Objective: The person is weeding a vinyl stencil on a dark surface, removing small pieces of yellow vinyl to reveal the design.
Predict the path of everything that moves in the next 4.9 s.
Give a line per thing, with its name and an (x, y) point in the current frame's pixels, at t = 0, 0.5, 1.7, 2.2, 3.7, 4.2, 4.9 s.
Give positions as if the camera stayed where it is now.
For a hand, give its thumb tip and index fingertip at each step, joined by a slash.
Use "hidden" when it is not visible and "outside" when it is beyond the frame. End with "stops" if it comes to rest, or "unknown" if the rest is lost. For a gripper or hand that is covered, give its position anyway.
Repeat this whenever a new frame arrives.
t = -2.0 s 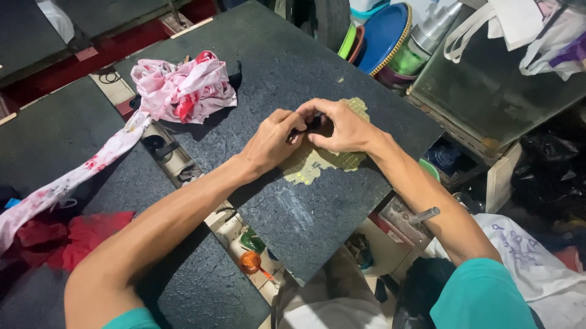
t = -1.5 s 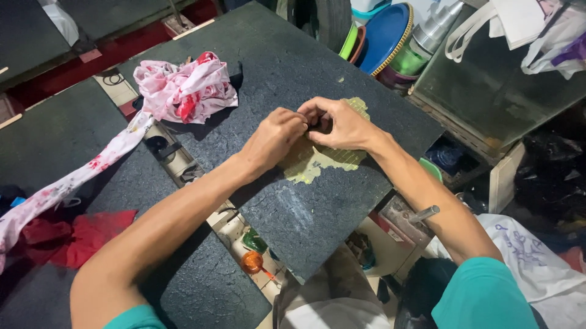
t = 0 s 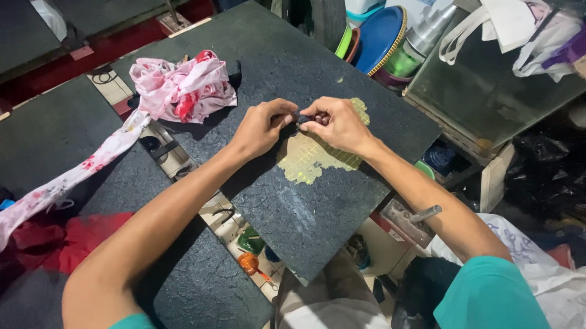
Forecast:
small dark wad of peeled material: (304, 119) (314, 109) hidden hidden hidden hidden hidden
left hand: (291, 117)/(297, 107) (301, 131)/(300, 130) (302, 115)/(299, 114) (286, 107)/(293, 104) (301, 116)/(301, 114) (283, 103)/(286, 100) (277, 115)/(289, 108)
right hand: (306, 127)/(303, 114) (311, 118)/(312, 102) (304, 133)/(306, 123) (303, 124)/(312, 126) (307, 126)/(306, 119) stops

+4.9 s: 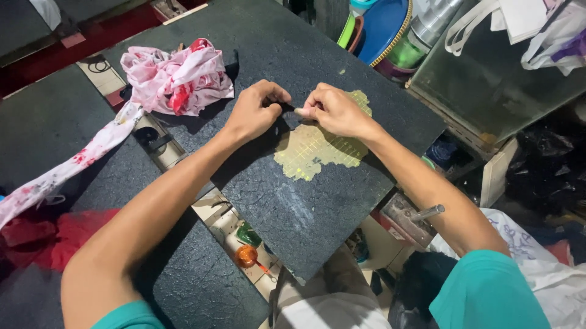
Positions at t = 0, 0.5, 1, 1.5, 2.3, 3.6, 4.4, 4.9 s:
small dark wad of peeled material: hidden hidden hidden (327, 109) (310, 118) (304, 115) stops
left hand: (276, 108)/(288, 100) (278, 109)/(288, 101) (287, 113)/(293, 105) (304, 119)/(300, 121) (302, 109)/(301, 115) (284, 89)/(292, 94) (279, 83)/(289, 88) (267, 78)/(277, 83)
right hand: (302, 113)/(310, 115) (303, 117)/(309, 116) (305, 112)/(311, 114) (326, 93)/(312, 79) (311, 123)/(306, 112) (300, 122)/(302, 113) (309, 122)/(293, 95) (302, 122)/(299, 114)

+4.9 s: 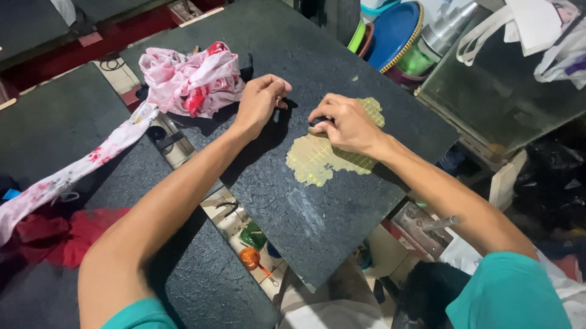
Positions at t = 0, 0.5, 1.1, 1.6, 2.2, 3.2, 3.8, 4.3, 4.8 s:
small dark wad of peeled material: (319, 121) (316, 118) (316, 112) (320, 115) (321, 118) (324, 106) (294, 84) stops
left hand: (282, 83)/(291, 89) (282, 83)/(291, 90) (283, 85)/(293, 91) (286, 85)/(294, 93) (286, 86)/(295, 94) (318, 103)/(325, 97) (300, 88)/(296, 80) stops
right hand: (314, 127)/(311, 119) (312, 125)/(311, 118) (310, 118)/(307, 110) (318, 126)/(314, 114) (318, 126)/(319, 115) (325, 118)/(326, 97) (316, 126)/(322, 125) (323, 114)/(335, 122) (318, 122)/(323, 121)

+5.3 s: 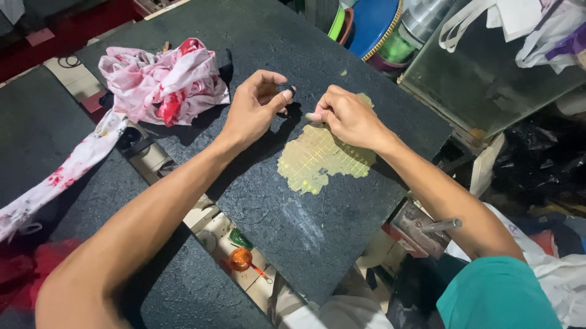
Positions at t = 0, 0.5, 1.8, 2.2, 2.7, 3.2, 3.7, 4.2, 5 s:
right hand: (314, 114)/(322, 119) (313, 118)/(320, 119) (315, 110)/(323, 111) (327, 111)/(328, 95) (318, 114)/(323, 114) (316, 111)/(318, 111) (307, 117)/(311, 118) (313, 109)/(319, 112) (309, 115)/(310, 114)

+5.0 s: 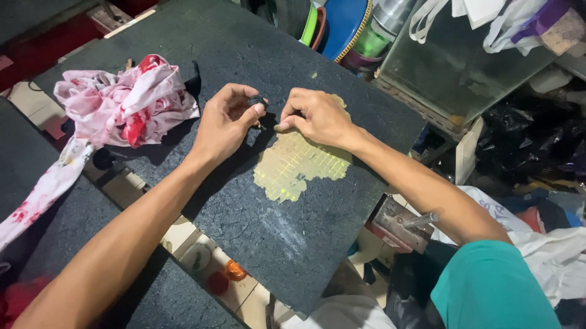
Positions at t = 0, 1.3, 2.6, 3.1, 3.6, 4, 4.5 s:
right hand: (281, 122)/(282, 121) (287, 130)/(288, 113) (294, 109)/(307, 117) (303, 87)/(302, 106) (292, 116)/(306, 119) (295, 114)/(309, 116) (294, 106)/(300, 107)

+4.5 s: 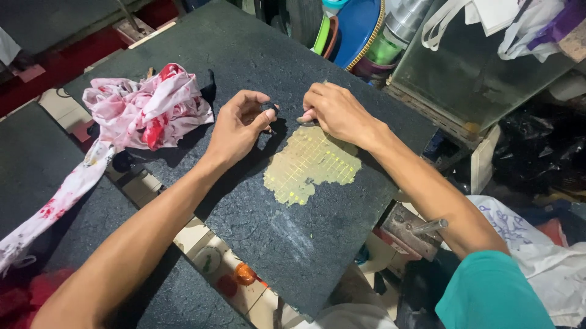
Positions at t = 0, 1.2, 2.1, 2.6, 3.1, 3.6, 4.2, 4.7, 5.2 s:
small dark wad of peeled material: (269, 107) (269, 107) (268, 106) (268, 108) (268, 107) (268, 108) (285, 111) (299, 110) (295, 116)
left hand: (272, 112)/(267, 99) (271, 113)/(267, 99) (272, 112)/(267, 98) (273, 113)/(267, 99) (272, 112)/(267, 99) (272, 113)/(268, 102) (288, 118)/(288, 97) (310, 133)/(296, 95) (304, 122)/(295, 104)
right hand: (304, 112)/(310, 114) (305, 117)/(313, 118) (304, 109)/(314, 114) (307, 121)/(302, 103) (308, 113)/(317, 114) (343, 50)/(340, 66) (300, 90)/(304, 98) (295, 111)/(292, 81) (295, 112)/(289, 85)

